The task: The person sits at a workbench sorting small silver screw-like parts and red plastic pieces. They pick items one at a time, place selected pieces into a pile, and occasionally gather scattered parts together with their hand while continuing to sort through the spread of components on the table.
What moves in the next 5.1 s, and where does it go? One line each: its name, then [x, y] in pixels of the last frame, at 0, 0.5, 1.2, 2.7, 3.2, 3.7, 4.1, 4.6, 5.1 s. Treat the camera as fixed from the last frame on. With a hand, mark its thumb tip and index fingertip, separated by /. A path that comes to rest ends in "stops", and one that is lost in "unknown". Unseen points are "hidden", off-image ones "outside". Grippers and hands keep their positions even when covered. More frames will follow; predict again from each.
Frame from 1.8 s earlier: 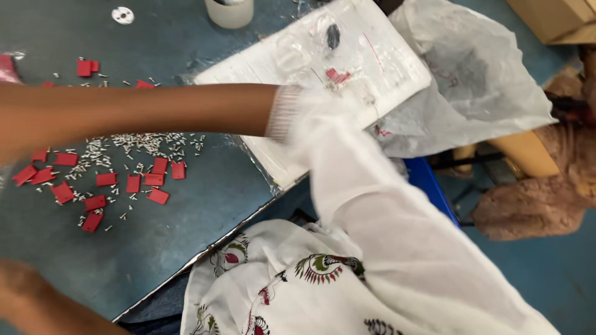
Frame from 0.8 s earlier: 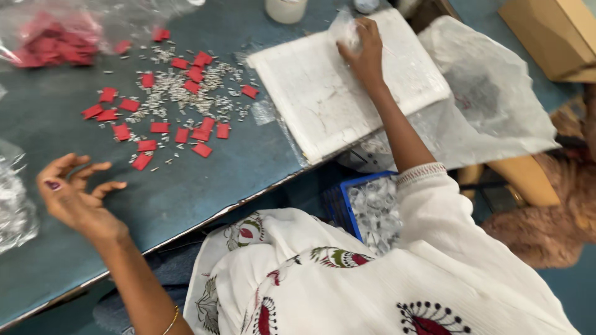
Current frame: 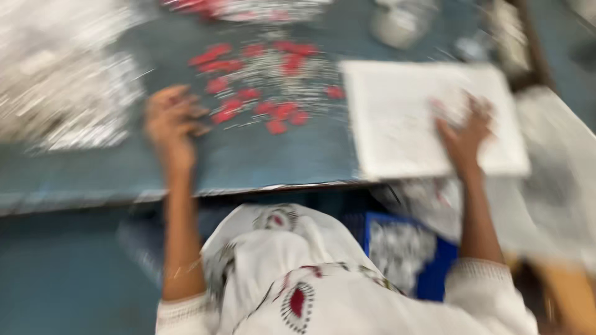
bunch of small clear zip bags: [458, 110] [456, 96] outside hidden hidden hidden hidden hidden hidden
small zip bag of screws: hidden hidden hidden hidden hidden [192, 78] [192, 78] [182, 76] outside
left hand: [175, 107]/[186, 97] [173, 112]/[176, 105] [174, 120]/[180, 113] outside unknown
right hand: [436, 124]/[469, 96] [437, 111]/[458, 91] outside unknown

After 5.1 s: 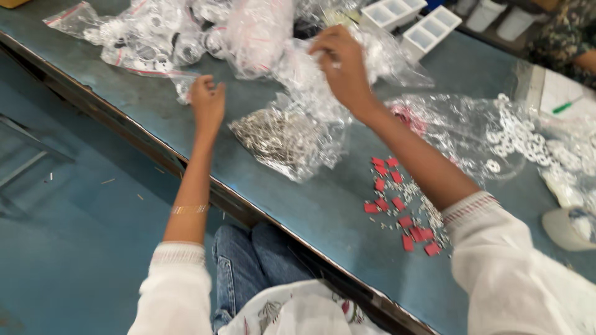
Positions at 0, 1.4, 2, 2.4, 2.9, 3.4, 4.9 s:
large bag of pinkish zip pouches: [258, 35] [249, 45] [249, 57] [265, 80] [236, 91] stops
left hand: [225, 72]/[210, 63] [218, 46]/[229, 54] [224, 88]/[232, 95] [259, 99]/[238, 41] unknown

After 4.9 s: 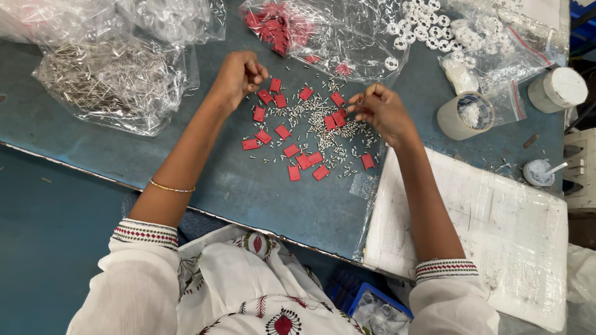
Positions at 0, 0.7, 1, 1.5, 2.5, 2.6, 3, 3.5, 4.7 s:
red plastic piece: [276, 85] [276, 85] [279, 78] [255, 70] hidden hidden hidden hidden hidden
red plastic piece: [264, 96] [264, 96] [264, 96] [264, 96] [268, 94] [270, 92] [261, 72] hidden hidden
red plastic piece: [330, 122] [330, 122] [330, 122] [330, 122] [343, 123] [344, 124] hidden hidden hidden
red plastic piece: [339, 118] [340, 113] [343, 112] [355, 113] hidden hidden hidden hidden hidden
red plastic piece: [282, 132] [282, 132] [282, 132] [282, 132] [282, 132] [282, 132] [282, 132] [282, 132] [289, 113]
left hand: [254, 64]/[253, 68] [277, 90]/[263, 82] [279, 84]/[268, 85] [258, 56]/[259, 69] [267, 103]/[259, 95] [269, 102]/[260, 97] [267, 83]/[269, 78] [286, 88]/[271, 96] [257, 106]/[249, 108]
right hand: [361, 100]/[361, 100] [338, 121]/[344, 110] [338, 119]/[342, 117] [352, 92]/[349, 107] [330, 111]/[335, 115] [333, 110]/[338, 113] [325, 104]/[318, 107] [301, 102]/[305, 95] [277, 117]/[279, 120]

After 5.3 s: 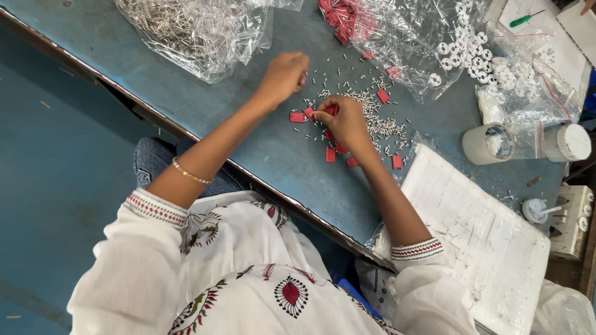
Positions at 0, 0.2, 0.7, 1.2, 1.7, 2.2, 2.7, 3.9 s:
red plastic piece: [329, 134] [329, 134] [329, 134] [329, 134] [332, 132] [360, 122] hidden hidden
red plastic piece: [340, 148] [340, 148] [340, 148] [340, 148] [340, 148] [340, 148] [340, 148] [335, 133]
left hand: [305, 64]/[301, 76] [284, 90]/[284, 90] [299, 121]/[299, 112] [299, 115]/[294, 101] [302, 98]/[293, 99] [338, 155]/[336, 146] [336, 161]/[330, 141] [340, 136]/[335, 125]
right hand: [314, 114]/[320, 112] [310, 118]/[318, 115] [372, 90]/[380, 90] [357, 109]/[353, 97] [338, 138]/[334, 125] [364, 126]/[367, 124] [362, 145]/[361, 147] [358, 151]/[360, 142]

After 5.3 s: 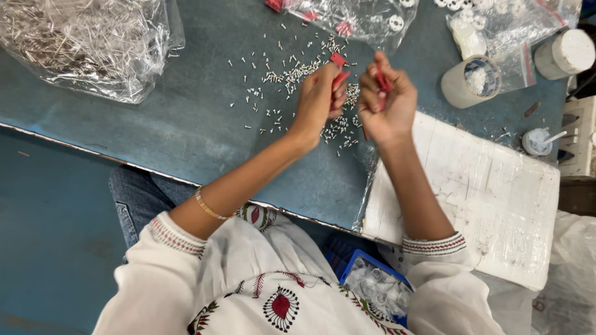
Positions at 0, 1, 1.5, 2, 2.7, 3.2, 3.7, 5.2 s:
clear bag of red pieces: [340, 14] outside outside outside outside outside outside outside
red plastic piece: hidden [408, 68] [408, 68] [408, 68] [408, 68] [408, 68] [374, 16] hidden
red plastic piece: hidden hidden hidden [321, 41] [328, 30] [304, 5] hidden hidden
left hand: [336, 68]/[336, 89] [429, 14]/outside [368, 3]/outside outside outside outside outside outside
right hand: [386, 67]/[378, 53] [468, 57]/[462, 30] [456, 43]/[448, 34] outside [318, 26]/[337, 30] [289, 7]/outside [358, 8]/[356, 7] unknown

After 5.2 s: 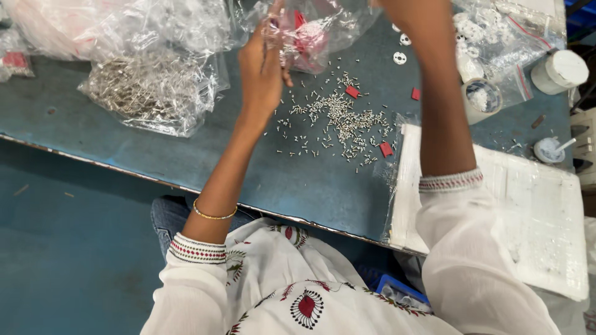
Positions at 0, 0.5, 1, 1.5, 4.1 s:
clear bag of red pieces: [312, 30] [318, 24] [311, 30] [304, 42] [271, 18]
red plastic piece: [352, 91] [352, 91] [352, 91] [375, 89] hidden
left hand: [279, 33]/[280, 3] [277, 25]/outside [264, 26]/[278, 2] [261, 31]/[276, 27] [286, 53]/[238, 8]

